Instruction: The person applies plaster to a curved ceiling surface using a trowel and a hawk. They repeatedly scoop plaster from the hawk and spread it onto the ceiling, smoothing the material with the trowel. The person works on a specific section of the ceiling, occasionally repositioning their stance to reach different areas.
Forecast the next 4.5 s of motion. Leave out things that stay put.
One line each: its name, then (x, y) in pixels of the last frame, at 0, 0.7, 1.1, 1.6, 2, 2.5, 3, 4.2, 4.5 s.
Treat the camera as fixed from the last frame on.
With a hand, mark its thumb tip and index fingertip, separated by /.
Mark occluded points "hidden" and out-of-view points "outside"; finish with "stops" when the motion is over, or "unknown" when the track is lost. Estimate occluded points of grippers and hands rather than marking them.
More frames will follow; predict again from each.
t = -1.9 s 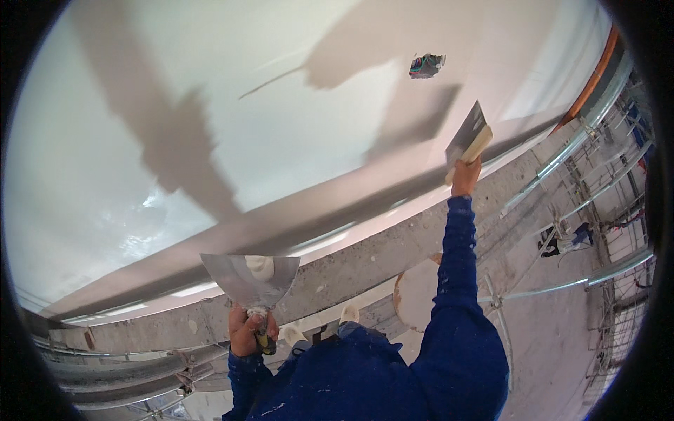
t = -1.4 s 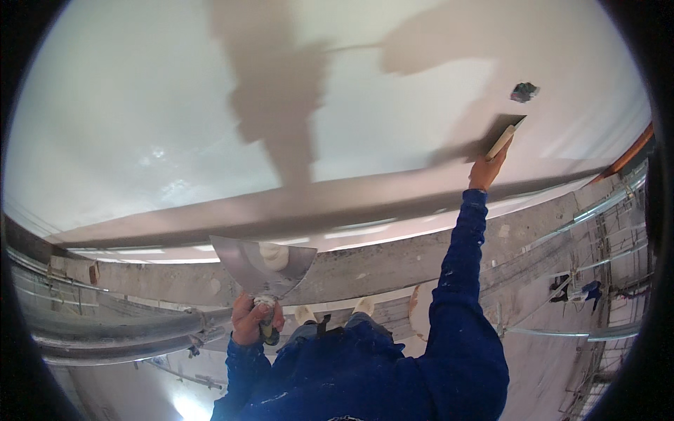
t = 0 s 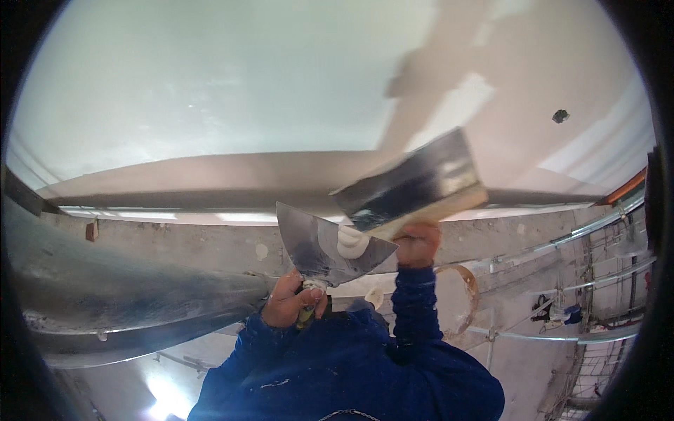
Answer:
rectangular steel trowel with wooden handle: (413, 189) (448, 256) (457, 245) (519, 205) (509, 199) (492, 199) (497, 206) (518, 186) (551, 167)
wide putty knife with yellow-black handle: (324, 256) (443, 213) (445, 214) (433, 221) (430, 212) (410, 210) (424, 216) (412, 227) (424, 221)
left hand: (318, 289)/(323, 291) (421, 229)/(437, 208) (433, 220)/(451, 203) (426, 240)/(433, 219) (439, 235)/(433, 236) (421, 236)/(416, 238) (434, 239)/(428, 241) (424, 250)/(412, 237) (433, 245)/(421, 229)
right hand: (409, 231)/(412, 205) (465, 250)/(451, 244) (477, 251)/(461, 247) (521, 227)/(518, 218) (515, 214)/(511, 207) (497, 218)/(494, 204) (492, 234)/(493, 227) (515, 205)/(516, 197) (542, 180)/(546, 171)

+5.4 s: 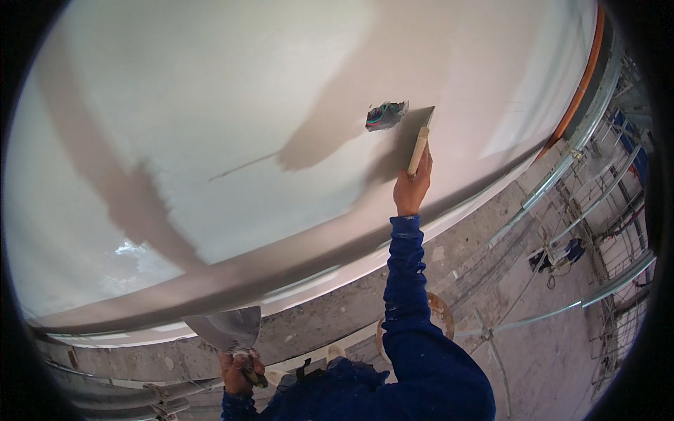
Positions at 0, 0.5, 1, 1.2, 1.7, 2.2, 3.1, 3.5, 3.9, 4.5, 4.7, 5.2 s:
rectangular steel trowel with wooden handle: (420, 145) (322, 173) (367, 281) (360, 309) (457, 146) (349, 154) (432, 146) (346, 167) (185, 228) (216, 345) (224, 343) (264, 338)
wide putty knife with yellow-black handle: (231, 335) (210, 331) (262, 310) (273, 313) (255, 320) (222, 326) (217, 332) (199, 341) (168, 354) (167, 357) (160, 345) (212, 332)
left hand: (241, 356)/(237, 344) (216, 353)/(219, 339) (256, 344)/(266, 330) (263, 343)/(273, 331) (251, 345)/(260, 329) (220, 351)/(230, 338) (214, 358)/(223, 345) (198, 367)/(207, 352) (168, 378)/(177, 366) (166, 381)/(178, 376) (175, 372)/(175, 360) (197, 339)/(200, 324)
right hand: (408, 170)/(427, 140) (321, 207)/(337, 169) (353, 315)/(363, 286) (341, 323)/(336, 298) (440, 171)/(454, 150) (345, 191)/(364, 153) (420, 165)/(438, 138) (332, 197)/(355, 160) (197, 265)/(190, 228) (220, 366)/(208, 346) (236, 362)/(231, 342) (280, 345)/(276, 332)

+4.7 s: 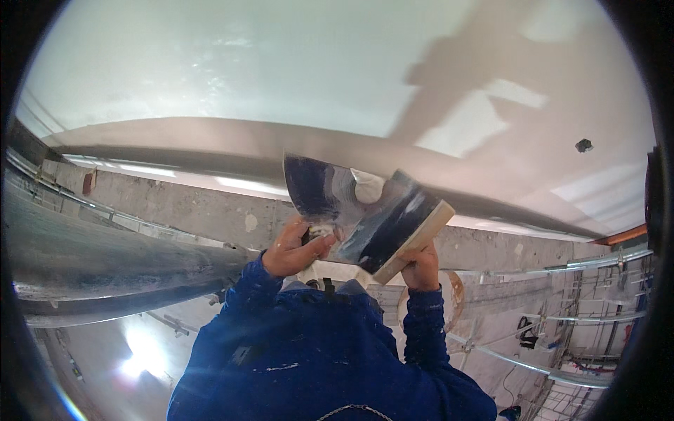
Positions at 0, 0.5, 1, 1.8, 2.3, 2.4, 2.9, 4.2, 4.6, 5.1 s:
rectangular steel trowel with wooden handle: (398, 226) (435, 238) (566, 168) (532, 114) (357, 60) (352, 84) (441, 221) (572, 162) (575, 144) (525, 88)
wide putty knife with yellow-black handle: (326, 200) (388, 210) (354, 220) (325, 216) (250, 207) (248, 206) (356, 212) (389, 208) (364, 207) (313, 204)
left hand: (329, 241)/(337, 225) (356, 210)/(389, 196) (335, 238)/(353, 216) (312, 237)/(324, 213) (276, 227)/(273, 220) (275, 231)/(277, 228) (338, 239)/(346, 255) (376, 223)/(390, 201) (353, 226)/(363, 202) (311, 228)/(315, 203)
right hand: (406, 252)/(405, 229) (452, 250)/(444, 237) (556, 175)/(563, 170) (506, 125)/(544, 116) (340, 103)/(387, 62) (347, 131)/(376, 94) (423, 242)/(428, 212) (561, 168)/(569, 163) (558, 150)/(580, 144) (499, 103)/(542, 96)

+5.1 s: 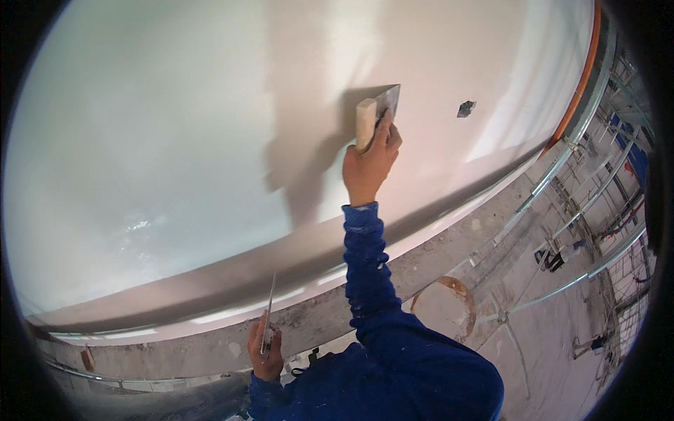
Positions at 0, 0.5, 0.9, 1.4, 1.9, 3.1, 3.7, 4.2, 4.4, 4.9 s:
rectangular steel trowel with wooden handle: (375, 118) (286, 212) (386, 278) (414, 234) (491, 132) (447, 177) (459, 312) (491, 309) (518, 336) (464, 321)
wide putty knife with yellow-black handle: (268, 316) (239, 327) (303, 308) (311, 286) (333, 266) (343, 263) (402, 283) (471, 290) (455, 308) (414, 302)
left hand: (276, 334)/(267, 315) (265, 345)/(269, 341) (302, 335)/(315, 344) (306, 313)/(318, 314) (328, 292)/(335, 286) (338, 286)/(344, 293) (399, 310)/(398, 317) (453, 294)/(475, 283) (451, 315)/(456, 306) (414, 311)/(412, 312)
right hand: (361, 148)/(393, 114) (294, 240)/(301, 209) (378, 294)/(369, 276) (415, 257)/(417, 245) (481, 145)/(491, 130) (439, 218)/(448, 197) (461, 333)/(462, 314) (499, 324)/(490, 316) (522, 343)/(517, 340) (465, 320)/(466, 321)

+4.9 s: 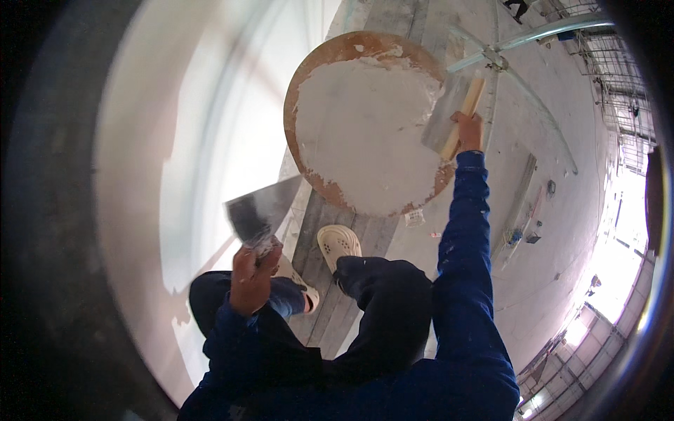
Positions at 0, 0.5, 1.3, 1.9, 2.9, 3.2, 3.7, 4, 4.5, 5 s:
rectangular steel trowel with wooden handle: (453, 116) (334, 87) (367, 142) (354, 211) (361, 93) (346, 135) (443, 125) (377, 234) (336, 199) (442, 131)
wide putty knife with yellow-black handle: (261, 217) (218, 207) (242, 183) (281, 193) (213, 226) (236, 194) (265, 204) (280, 215) (252, 223) (249, 206)
left hand: (277, 249)/(277, 250) (238, 233)/(241, 232) (250, 214)/(259, 212) (279, 219)/(294, 221) (227, 255)/(231, 248) (229, 228)/(241, 223) (255, 236)/(272, 238) (271, 248)/(290, 250) (237, 253)/(248, 231) (259, 253)/(273, 234)
right hand: (454, 115)/(456, 112) (340, 95)/(341, 81) (379, 148)/(370, 138) (359, 218)/(348, 200) (353, 102)/(355, 84) (352, 144)/(341, 131) (441, 159)/(447, 129) (388, 253)/(371, 226) (358, 209)/(336, 191) (458, 150)/(449, 136)

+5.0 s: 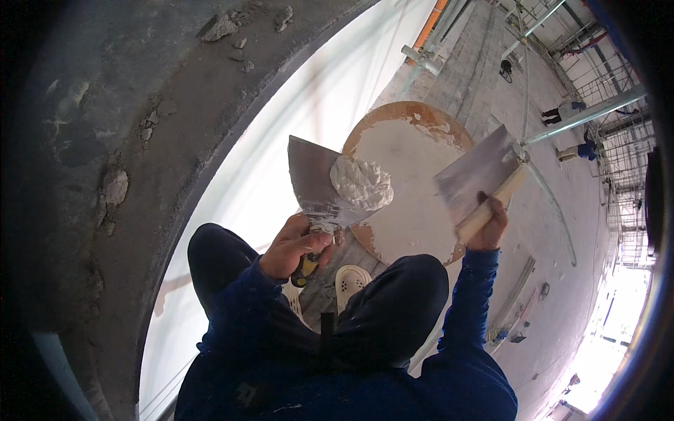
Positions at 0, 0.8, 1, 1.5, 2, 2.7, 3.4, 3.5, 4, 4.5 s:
rectangular steel trowel with wooden handle: (481, 183) (413, 118) (402, 127) (374, 226) (472, 167) (556, 254) hidden hidden hidden hidden
wide putty knife with yellow-black handle: (330, 192) (288, 211) (272, 223) (309, 182) (343, 196) (446, 181) hidden hidden hidden hidden
left hand: (328, 237)/(337, 230) (290, 253)/(300, 244) (273, 261)/(281, 247) (300, 231)/(315, 216) (328, 244)/(342, 233) (451, 244)/(453, 226) unknown
right hand: (492, 199)/(485, 189) (408, 130)/(415, 124) (397, 141)/(403, 133) (383, 231)/(368, 216) (466, 202)/(473, 171) (569, 257)/(557, 244) unknown

